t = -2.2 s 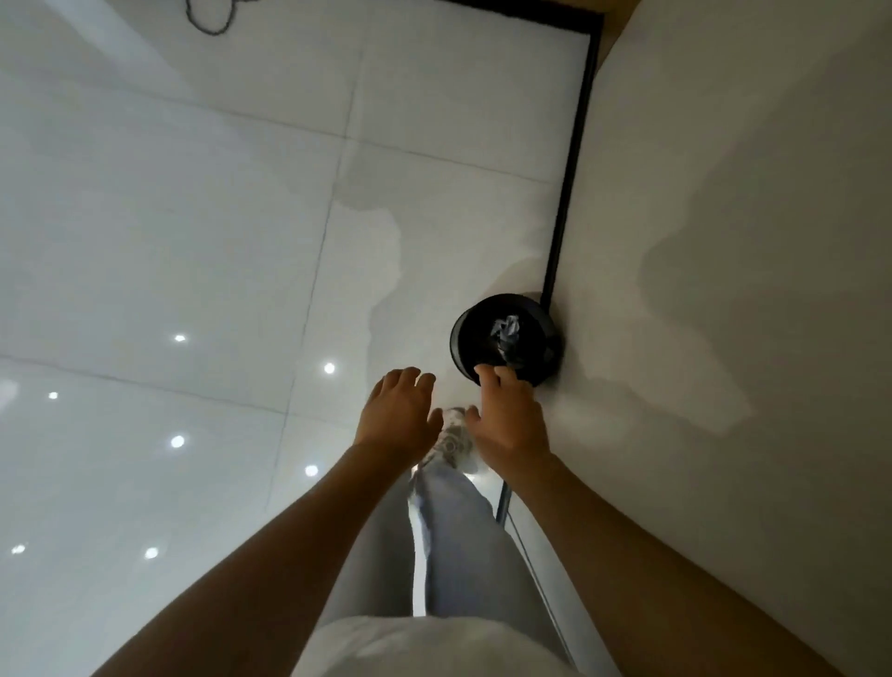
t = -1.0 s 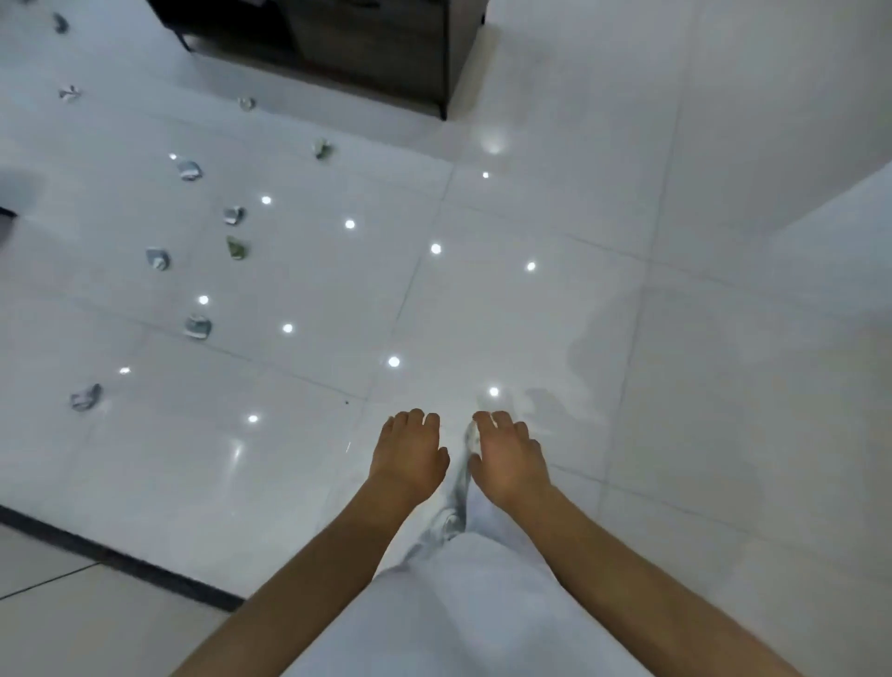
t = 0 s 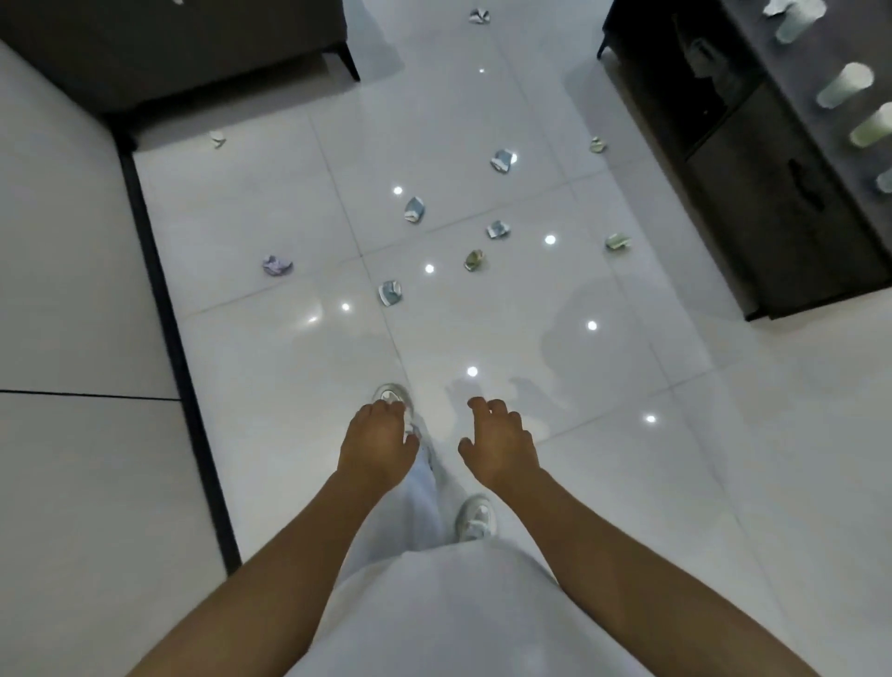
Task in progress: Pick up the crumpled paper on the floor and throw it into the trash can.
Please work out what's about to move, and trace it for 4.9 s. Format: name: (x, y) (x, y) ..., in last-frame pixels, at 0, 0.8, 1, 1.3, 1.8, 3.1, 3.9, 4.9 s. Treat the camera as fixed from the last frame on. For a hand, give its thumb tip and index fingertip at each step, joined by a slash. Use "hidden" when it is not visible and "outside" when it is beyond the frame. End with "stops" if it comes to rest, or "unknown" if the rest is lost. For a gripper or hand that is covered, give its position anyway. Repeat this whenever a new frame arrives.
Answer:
crumpled blue and white paper cup: (390, 293) (390, 293) (390, 293) (390, 293) (387, 294) (246, 234) (261, 295) (235, 131)
crumpled purple paper: (277, 265) (277, 265) (277, 265) (277, 265) (277, 265) (277, 265) (276, 269) (263, 142)
left hand: (413, 425)/(399, 398) (319, 228)/(311, 223) (323, 221)/(317, 219) (338, 238)/(336, 236) (349, 280)/(349, 275) (250, 239)/(242, 228) (268, 297)/(253, 291) (232, 135)/(231, 114)
right hand: (467, 436)/(472, 399) (374, 228)/(380, 210) (370, 217)/(370, 200) (379, 249)/(379, 234) (392, 305)/(386, 286) (237, 228)/(242, 223) (287, 274)/(268, 269) (263, 145)/(264, 126)

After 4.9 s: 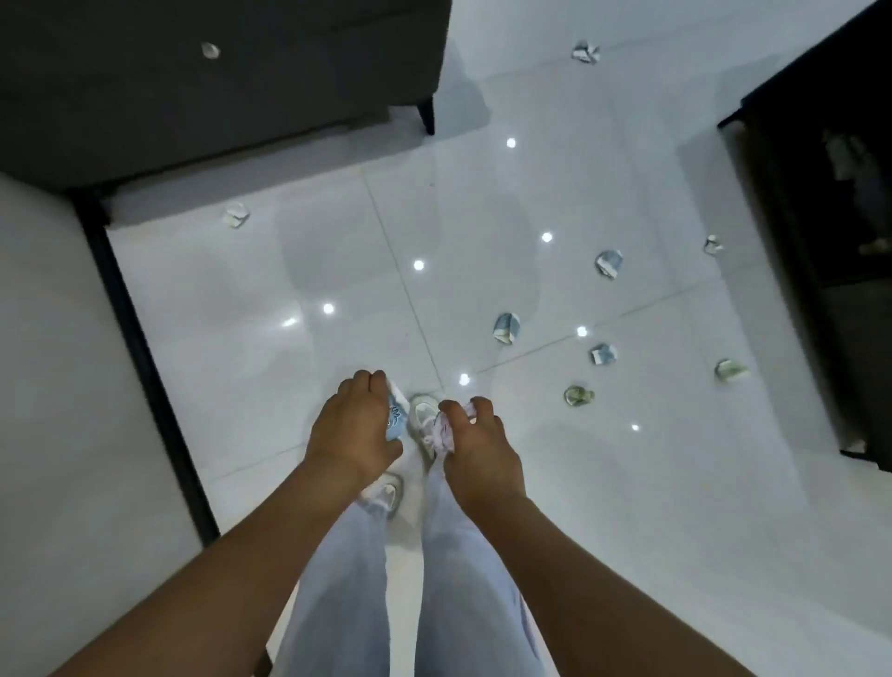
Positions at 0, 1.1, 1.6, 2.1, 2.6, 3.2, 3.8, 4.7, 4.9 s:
crumpled blue and white paper cup: (396, 412) outside outside outside outside outside outside outside outside
crumpled purple paper: (443, 430) outside outside outside outside outside outside hidden hidden
left hand: (401, 433)/(385, 378) outside outside outside outside outside outside outside outside
right hand: (452, 447)/(443, 401) outside outside outside outside outside outside outside outside

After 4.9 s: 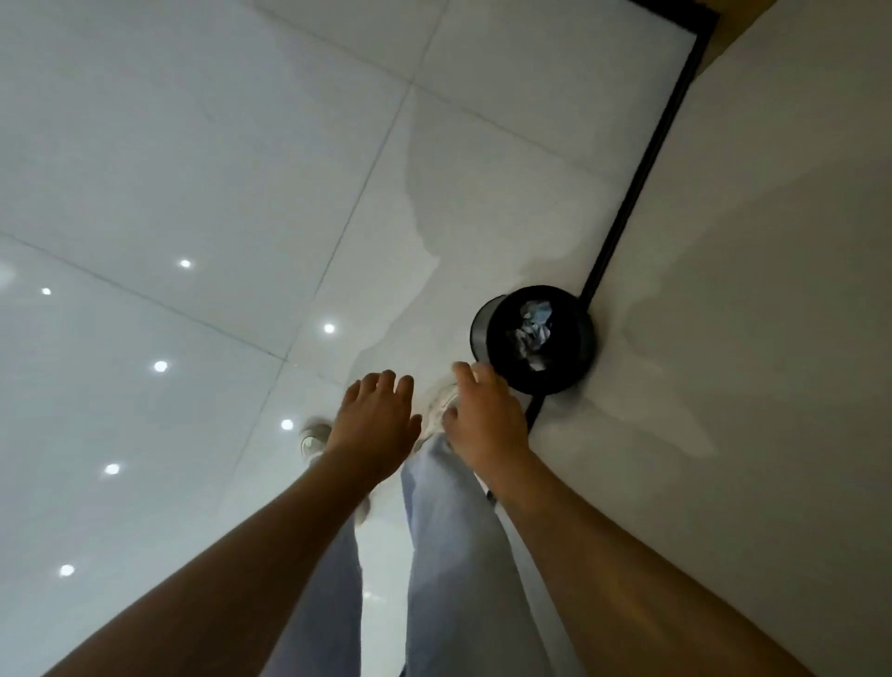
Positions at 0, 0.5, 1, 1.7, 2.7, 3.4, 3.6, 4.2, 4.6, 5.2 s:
left hand: (422, 411)/(407, 374) (165, 591)/(154, 554) outside outside outside outside outside outside outside outside
right hand: (449, 399)/(455, 358) (193, 572)/(184, 523) outside outside outside outside outside outside outside outside

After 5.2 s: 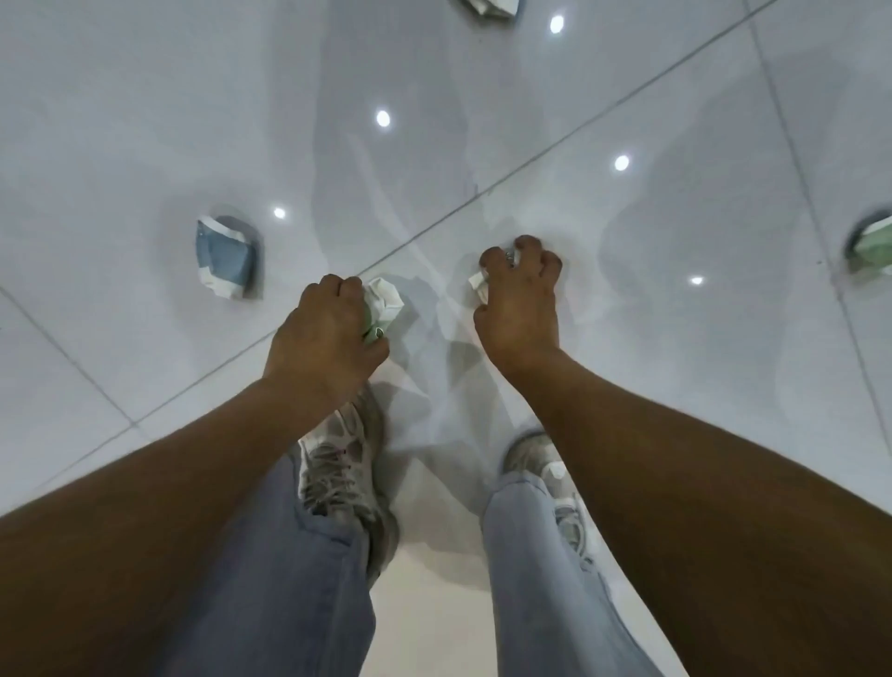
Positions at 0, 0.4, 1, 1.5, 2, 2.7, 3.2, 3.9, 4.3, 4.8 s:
crumpled green and white paper cup: (379, 307) (435, 362) hidden hidden hidden hidden outside outside outside outside
small crumpled blue and white paper cup: (495, 275) (545, 337) hidden hidden hidden outside outside outside outside outside
left hand: (384, 332)/(360, 291) (419, 401)/(404, 323) unknown
right hand: (497, 306)/(489, 261) (548, 377)/(548, 292) unknown

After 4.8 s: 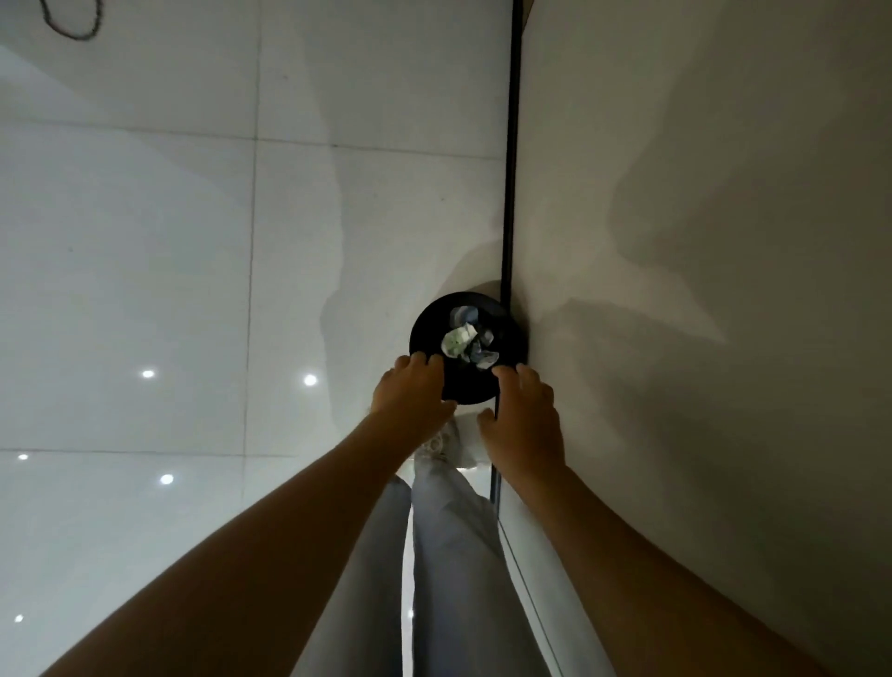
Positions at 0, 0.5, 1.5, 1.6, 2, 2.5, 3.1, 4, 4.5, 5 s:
left hand: (456, 394)/(439, 355) (267, 549)/(232, 501) outside outside outside outside outside outside outside outside
right hand: (475, 404)/(496, 363) (292, 544)/(266, 476) outside outside outside outside outside outside outside outside

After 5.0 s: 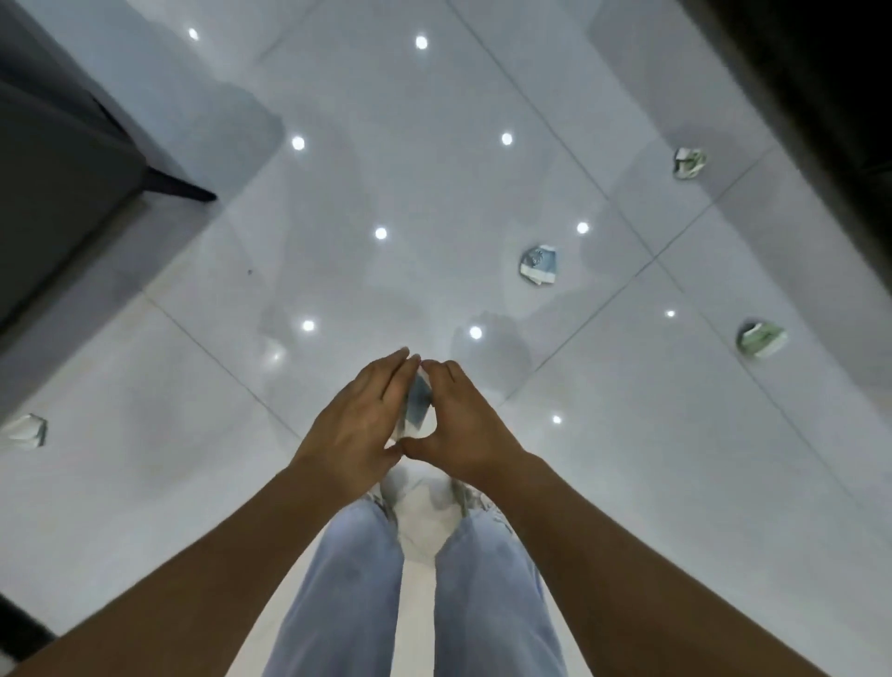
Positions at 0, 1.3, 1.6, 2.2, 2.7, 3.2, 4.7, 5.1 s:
flattened blue and white paper cup: (417, 401) (503, 237) (499, 245) (698, 177) outside outside outside outside
wide crumpled blue and white paper cup: (538, 264) (536, 260) (535, 262) (751, 225) outside outside outside outside
left hand: (407, 445)/(413, 357) (505, 257)/(506, 213) (498, 262)/(498, 221) (685, 191)/(711, 135) outside outside outside outside
right hand: (392, 439)/(410, 364) (528, 273)/(543, 240) (525, 272)/(533, 251) (749, 231)/(774, 190) outside outside outside outside

